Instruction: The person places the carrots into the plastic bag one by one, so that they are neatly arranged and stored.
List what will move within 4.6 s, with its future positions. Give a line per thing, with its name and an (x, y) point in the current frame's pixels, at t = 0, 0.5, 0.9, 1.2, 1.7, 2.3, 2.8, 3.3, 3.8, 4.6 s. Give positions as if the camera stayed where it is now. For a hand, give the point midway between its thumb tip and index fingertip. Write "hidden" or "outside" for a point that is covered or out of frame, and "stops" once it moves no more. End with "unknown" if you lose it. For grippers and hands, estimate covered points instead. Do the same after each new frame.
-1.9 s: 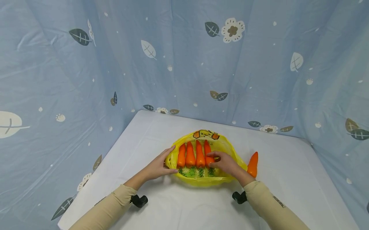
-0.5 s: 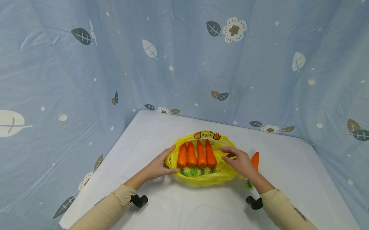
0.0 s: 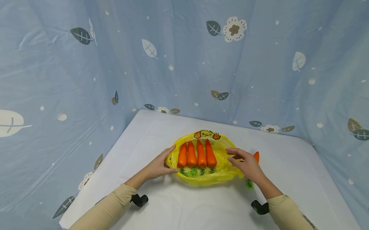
right hand: (226, 156) (232, 155) (237, 155) (241, 157) (248, 158) (255, 164) (252, 167) (252, 170) (259, 168) (260, 169)

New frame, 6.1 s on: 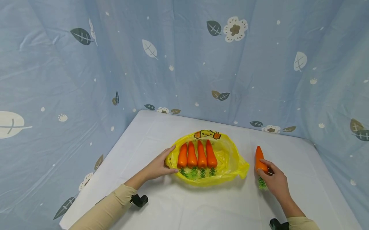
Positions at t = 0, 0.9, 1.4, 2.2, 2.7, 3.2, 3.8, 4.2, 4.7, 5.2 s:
orange carrot with green leaves: (261, 162) (258, 158) (258, 156) (254, 155) (248, 154) (241, 155) (229, 157) (225, 155) (221, 156) (218, 152)
right hand: (260, 167) (257, 164) (258, 163) (255, 161) (250, 162) (244, 163) (233, 162) (227, 161) (221, 158) (218, 153)

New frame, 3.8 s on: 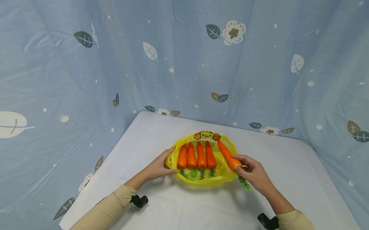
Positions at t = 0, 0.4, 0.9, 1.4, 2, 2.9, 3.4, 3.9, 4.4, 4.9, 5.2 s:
orange carrot with green leaves: (228, 157) (224, 156) (220, 156) (217, 152) (216, 152) (219, 154) stops
right hand: (233, 163) (226, 161) (220, 159) (217, 154) (215, 153) (216, 157) (217, 159) (217, 161) (218, 162) (220, 162) (222, 163)

